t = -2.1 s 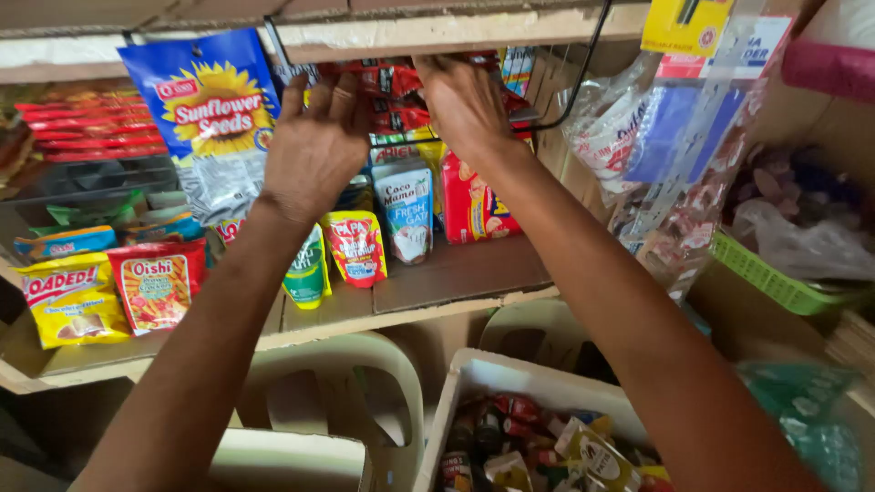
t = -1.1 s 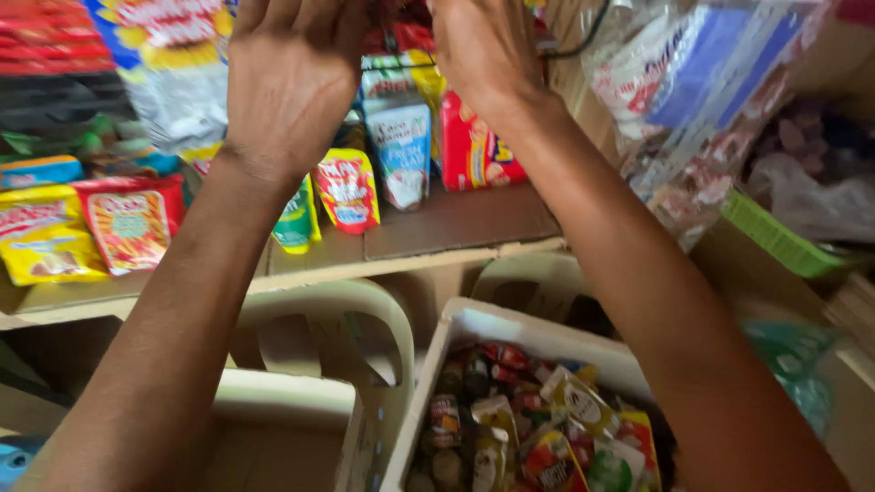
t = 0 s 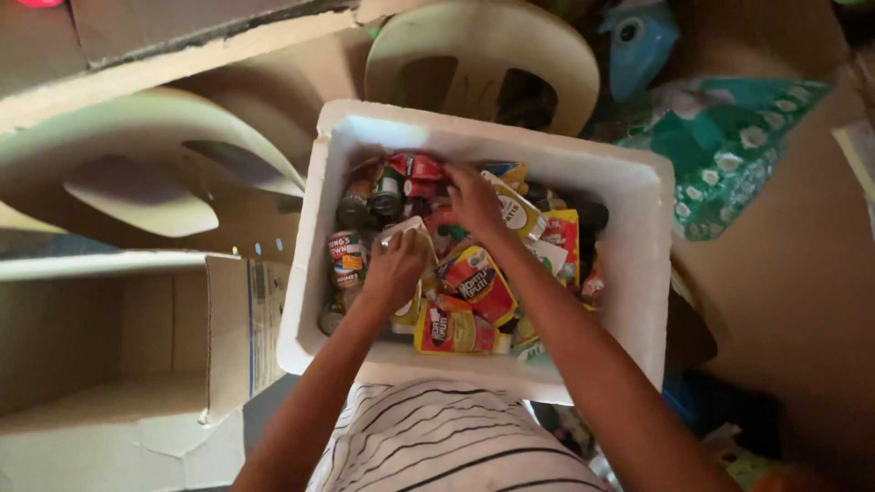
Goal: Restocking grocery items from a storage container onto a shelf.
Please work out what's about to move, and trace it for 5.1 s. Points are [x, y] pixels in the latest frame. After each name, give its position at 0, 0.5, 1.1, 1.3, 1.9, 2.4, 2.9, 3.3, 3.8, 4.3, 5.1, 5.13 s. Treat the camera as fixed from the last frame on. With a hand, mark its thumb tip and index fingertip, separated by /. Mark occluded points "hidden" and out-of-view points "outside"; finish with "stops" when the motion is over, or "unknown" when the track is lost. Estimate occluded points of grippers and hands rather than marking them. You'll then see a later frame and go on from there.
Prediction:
red coffee sachet: [418, 167] [385, 195] [393, 257] [383, 258] [336, 272] [304, 236] [327, 250] [322, 310] [318, 237] [321, 258] [325, 231] [324, 233]
left hand: [410, 268]/[422, 239] [381, 191]/[392, 197] [388, 253]/[388, 225] [375, 260]/[382, 236] [308, 264]/[316, 255] [269, 259]/[287, 267] [316, 290]/[335, 292] [304, 288]/[306, 238] [288, 230]/[283, 208] [274, 238]/[292, 232] [257, 216]/[280, 234] [256, 214]/[281, 235]
right hand: [446, 189]/[442, 167] [406, 222]/[406, 209] [409, 220]/[405, 218] [400, 236]/[393, 230] [350, 246]/[346, 245] [320, 193]/[325, 196] [316, 194]/[333, 206] [274, 262]/[280, 246] [334, 231]/[331, 212] [345, 241]/[344, 234] [363, 203]/[368, 212] [362, 207]/[366, 213]

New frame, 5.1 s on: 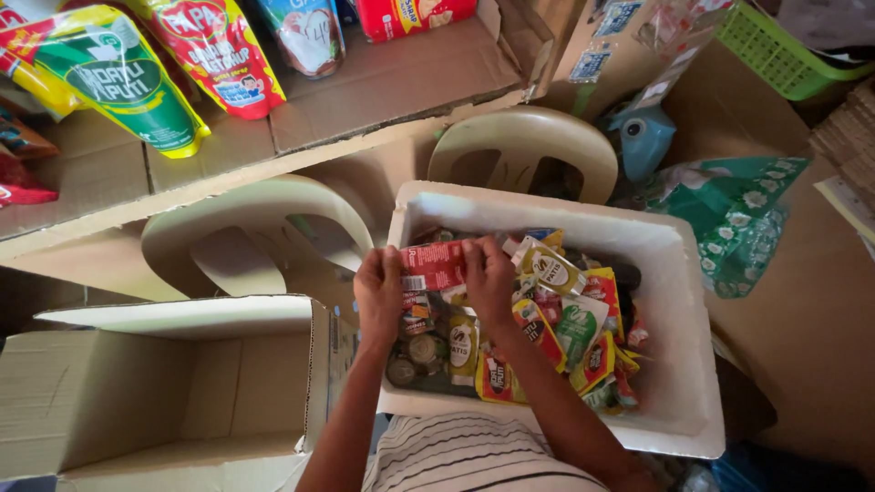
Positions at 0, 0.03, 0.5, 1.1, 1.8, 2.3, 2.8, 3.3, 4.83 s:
red coffee sachet: [432, 267] [432, 268] [429, 272] [441, 246] [425, 267] [422, 188] outside outside hidden
left hand: [389, 249]/[401, 266] [385, 250]/[399, 268] [383, 252]/[390, 271] [392, 250]/[401, 235] [402, 246]/[407, 249] [364, 169]/[363, 172] outside outside [414, 70]/[404, 55]
right hand: [467, 241]/[467, 251] [468, 242]/[468, 250] [469, 253]/[468, 260] [476, 259]/[468, 221] [452, 263]/[444, 253] [463, 181]/[476, 160] outside outside [458, 75]/[458, 56]

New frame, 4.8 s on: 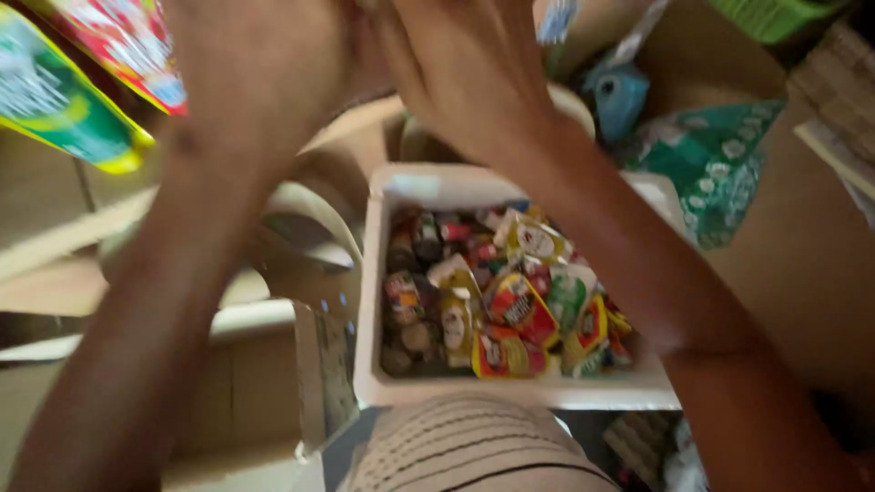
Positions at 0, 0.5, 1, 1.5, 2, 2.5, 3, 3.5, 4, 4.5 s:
red seasoning mix sachet: hidden hidden hidden hidden hidden [419, 214] [445, 246] [447, 255] [463, 256] [397, 227]
left hand: [352, 50]/[338, 34] [445, 276]/[442, 253] [453, 309]/[453, 291] [439, 311]/[438, 293] [445, 318]/[446, 295] [443, 328]/[442, 322] [446, 256]/[441, 245] [424, 252]/[446, 254] [444, 255]/[447, 262] [386, 237]/[360, 225]
right hand: [397, 50]/[395, 28] [458, 272]/[442, 250] [445, 213]/[431, 198] [451, 242]/[444, 231] [463, 255]/[467, 247] [432, 226]/[427, 220] [462, 242]/[458, 229] [456, 251]/[452, 239] [470, 226]/[467, 233] [425, 223]/[427, 203]

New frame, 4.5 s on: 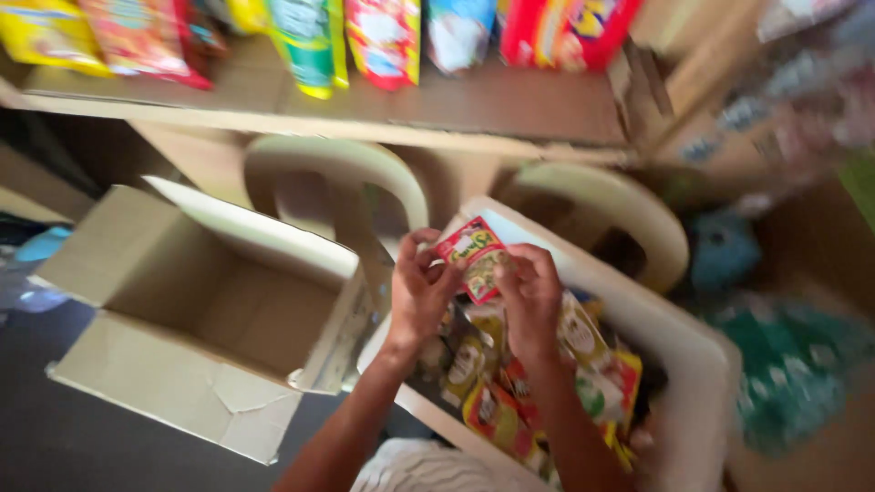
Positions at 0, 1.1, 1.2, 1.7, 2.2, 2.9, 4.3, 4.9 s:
red seasoning mix sachet: [474, 257] outside outside outside outside outside hidden hidden
red and yellow Datu Puti pouch: [517, 383] hidden hidden hidden hidden hidden [504, 377] [493, 355]
left hand: [461, 259]/[444, 237] outside outside outside outside outside [464, 403]/[488, 367] [486, 337]/[486, 337]
right hand: [499, 268]/[510, 252] outside outside outside outside outside [490, 371]/[517, 352] [513, 335]/[505, 333]

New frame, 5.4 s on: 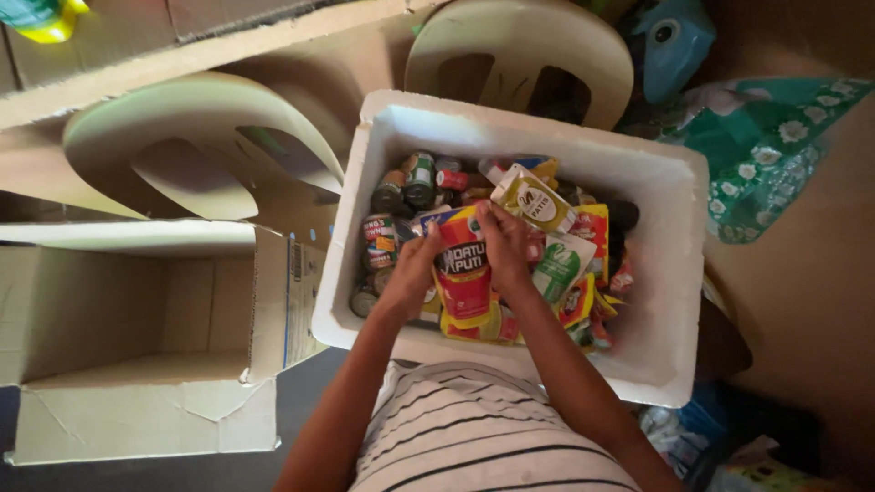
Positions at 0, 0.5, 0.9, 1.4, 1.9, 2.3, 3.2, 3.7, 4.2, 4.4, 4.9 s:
red and yellow Datu Puti pouch: [462, 267] [442, 251] [437, 235] [358, 205] [126, 23] [226, 103] [422, 228] [421, 236] [424, 235] [423, 235] [428, 244]
left hand: [434, 226]/[457, 249] [403, 218]/[433, 222] [438, 249]/[416, 218] [365, 271]/[311, 200] [151, 127]/outside [207, 207]/[60, 78] [411, 263]/[418, 240] [405, 270]/[404, 240] [416, 275]/[415, 243] [415, 273]/[413, 241] [420, 283]/[419, 248]
right hand: [481, 206]/[471, 218] [459, 247]/[450, 231] [451, 254]/[445, 225] [376, 266]/[375, 187] [157, 117]/outside [250, 235]/[234, 119] [437, 268]/[432, 243] [438, 272]/[438, 236] [426, 272]/[411, 253] [425, 278]/[413, 258] [423, 286]/[415, 258]

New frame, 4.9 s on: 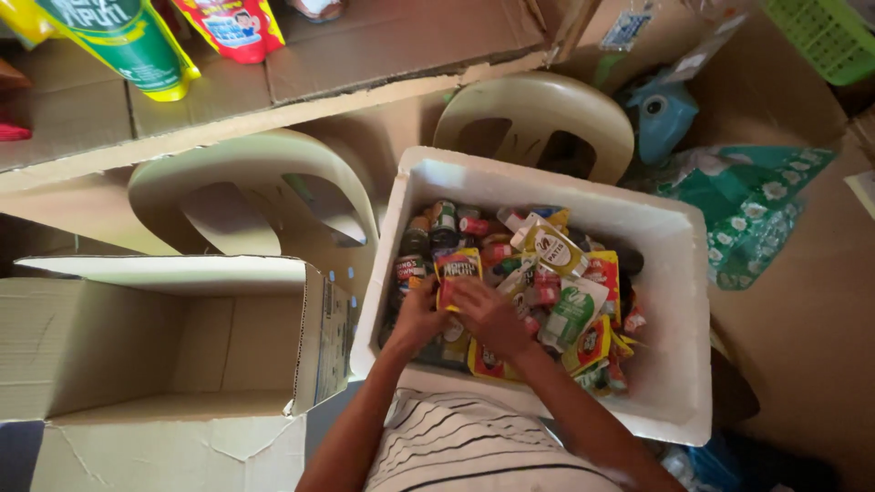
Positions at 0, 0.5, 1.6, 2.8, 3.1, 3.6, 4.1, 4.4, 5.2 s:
red and yellow Datu Puti pouch: [459, 276] [442, 285] [198, 14] [198, 38] stops
white and gold Patis pouch: [455, 339] [455, 339] [455, 339] [455, 339] [455, 339] [439, 325] [452, 311] [456, 309] [400, 260]
left hand: [453, 312]/[452, 279] [435, 308]/[423, 269] [156, 51]/[110, 14] [204, 123]/[140, 63] [395, 205]/[399, 169] [435, 298]/[447, 286] [447, 275]/[444, 278] [438, 263]/[448, 275] [359, 241]/[380, 244]
right hand: [458, 314]/[452, 286] [459, 288]/[461, 263] [213, 12]/outside [300, 107]/[298, 65] [425, 194]/[422, 175] [456, 316]/[452, 307] [463, 282]/[457, 276] [470, 263]/[470, 270] [425, 259]/[422, 259]

